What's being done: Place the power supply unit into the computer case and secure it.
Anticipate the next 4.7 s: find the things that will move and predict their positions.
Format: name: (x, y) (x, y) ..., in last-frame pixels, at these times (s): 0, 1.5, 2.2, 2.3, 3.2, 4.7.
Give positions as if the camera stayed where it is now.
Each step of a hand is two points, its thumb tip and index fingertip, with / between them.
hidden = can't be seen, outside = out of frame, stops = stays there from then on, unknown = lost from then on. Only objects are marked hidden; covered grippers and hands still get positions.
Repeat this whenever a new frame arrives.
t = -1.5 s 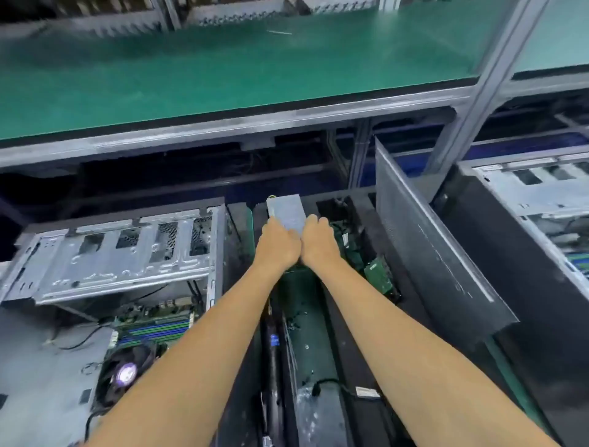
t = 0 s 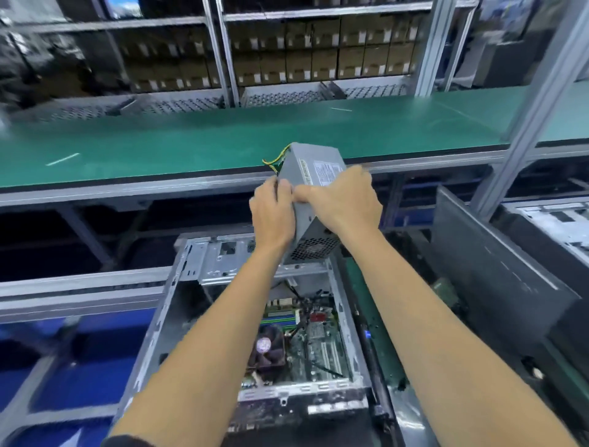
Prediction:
gray power supply unit: (310, 201) (209, 308) (181, 328) (182, 332) (201, 346) (192, 354)
left hand: (283, 180)/(290, 188) (176, 272)/(186, 278) (200, 278)/(181, 276) (208, 279)/(187, 271) (214, 300)/(197, 295) (213, 302)/(211, 311)
right hand: (289, 183)/(337, 180) (214, 292)/(232, 284) (206, 304)/(213, 319) (204, 294)/(203, 318) (218, 321)/(201, 333) (216, 332)/(200, 324)

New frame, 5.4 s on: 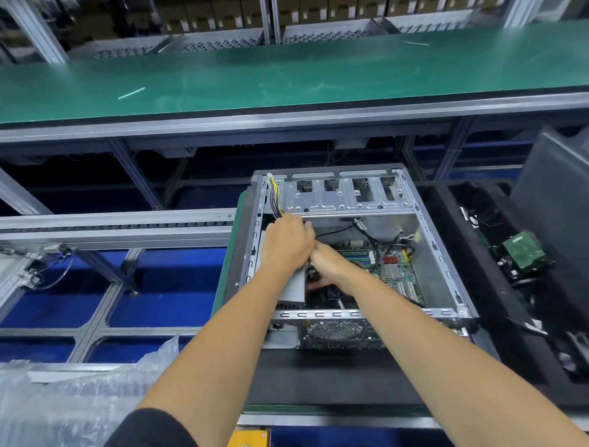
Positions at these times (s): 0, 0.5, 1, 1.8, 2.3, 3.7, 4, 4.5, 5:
gray power supply unit: (289, 278) (286, 275) (284, 278) (279, 280) (278, 289) stops
black corded electric screwdriver: hidden hidden hidden hidden hidden hidden hidden (472, 310) (436, 303)
left hand: (302, 221)/(297, 232) (302, 226)/(297, 238) (301, 227)/(296, 239) (296, 235)/(288, 240) (296, 243)/(289, 249) (305, 237)/(296, 253) (305, 234)/(296, 250) (438, 210)/(420, 226) (482, 220)/(480, 224)
right hand: (305, 248)/(292, 249) (304, 246)/(294, 248) (299, 241)/(295, 241) (311, 261)/(308, 264) (311, 265)/(311, 267) (316, 266)/(318, 269) (312, 256)/(315, 260) (479, 204)/(473, 210) (425, 288)/(446, 279)

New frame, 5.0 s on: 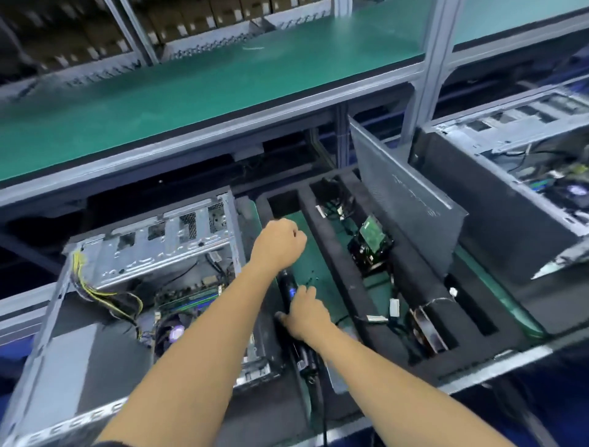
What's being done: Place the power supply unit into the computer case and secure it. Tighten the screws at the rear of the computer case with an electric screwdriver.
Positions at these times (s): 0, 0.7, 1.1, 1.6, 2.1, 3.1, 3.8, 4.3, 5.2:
black corded electric screwdriver: (297, 318) (353, 248) (338, 263) (349, 250) (340, 241) (55, 399) outside outside outside
left hand: (295, 232)/(285, 241) (318, 221)/(330, 246) (298, 222)/(309, 239) (317, 291)/(320, 289) (311, 235)/(318, 240) (22, 268)/(25, 289) (23, 358)/(24, 378) (49, 401)/(58, 421) (37, 420)/(66, 396)
right hand: (276, 310)/(302, 291) (331, 228)/(336, 229) (324, 266)/(324, 261) (338, 243)/(345, 250) (325, 235)/(327, 238) (15, 406)/(41, 387) outside outside outside

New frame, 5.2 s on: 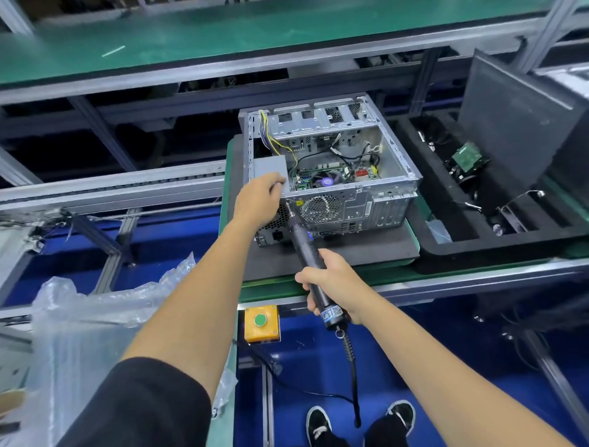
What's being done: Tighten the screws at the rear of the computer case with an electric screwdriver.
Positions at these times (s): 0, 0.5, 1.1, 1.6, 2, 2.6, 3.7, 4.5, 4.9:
black corded electric screwdriver: (315, 271) (314, 269) (305, 270) (310, 258) (374, 185) (488, 151) (473, 165) (407, 129) (307, 183)
left hand: (275, 181)/(283, 179) (273, 184)/(283, 180) (272, 184)/(282, 181) (269, 175)/(281, 174) (338, 113)/(346, 122) (449, 111)/(459, 118) (416, 166)/(424, 164) (373, 67)/(381, 61) (285, 114)/(290, 118)
right hand: (295, 276)/(305, 252) (296, 275)/(302, 265) (286, 273)/(298, 264) (287, 258)/(300, 248) (348, 187)/(357, 174) (477, 149)/(473, 141) (465, 164)/(462, 166) (388, 130)/(390, 118) (285, 189)/(294, 178)

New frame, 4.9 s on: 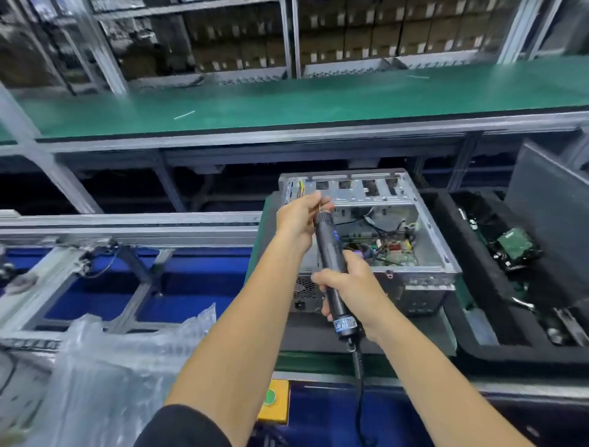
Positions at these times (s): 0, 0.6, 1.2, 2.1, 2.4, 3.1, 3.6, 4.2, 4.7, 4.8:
black corded electric screwdriver: (335, 272) (316, 311) (293, 354) (299, 361) (298, 360) (298, 367) (296, 369) (301, 361) stops
left hand: (321, 195)/(325, 199) (306, 231)/(307, 233) (266, 258)/(272, 257) (272, 262)/(275, 257) (263, 269)/(263, 283) (280, 287)/(286, 293) (276, 288)/(281, 290) (284, 284)/(292, 286) stops
right hand: (311, 275)/(322, 264) (295, 316)/(304, 298) (267, 356)/(284, 330) (277, 368)/(289, 354) (277, 369)/(289, 355) (277, 377)/(287, 358) (274, 377)/(285, 361) (279, 367)/(290, 350) stops

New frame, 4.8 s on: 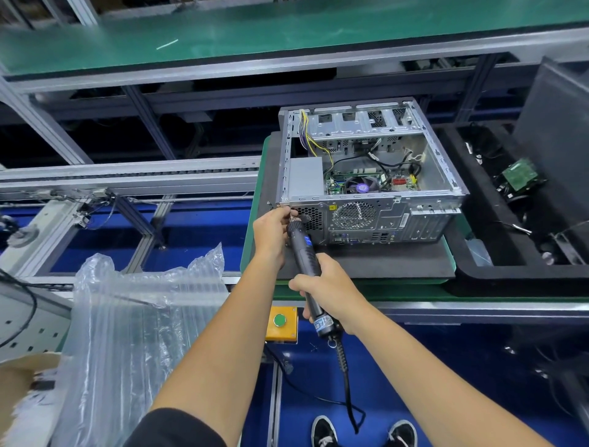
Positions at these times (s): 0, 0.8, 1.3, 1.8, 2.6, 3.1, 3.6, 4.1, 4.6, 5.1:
black corded electric screwdriver: (309, 276) (299, 275) (308, 275) (310, 273) (315, 274) (316, 273) (318, 274) (353, 230) (543, 160) (551, 164)
left hand: (289, 211)/(296, 212) (285, 213)/(292, 215) (290, 214)/(297, 213) (289, 213)/(297, 212) (293, 210)/(292, 220) (295, 212)/(295, 218) (295, 212)/(297, 213) (323, 147)/(328, 148) (480, 116)/(487, 119) (477, 173)/(486, 173)
right hand: (289, 280)/(299, 267) (277, 279)/(288, 267) (284, 277)/(295, 268) (288, 275)/(298, 266) (293, 275)/(310, 268) (316, 262)/(298, 261) (320, 264)/(303, 245) (321, 246)/(335, 233) (512, 154)/(519, 161) (533, 169)/(541, 166)

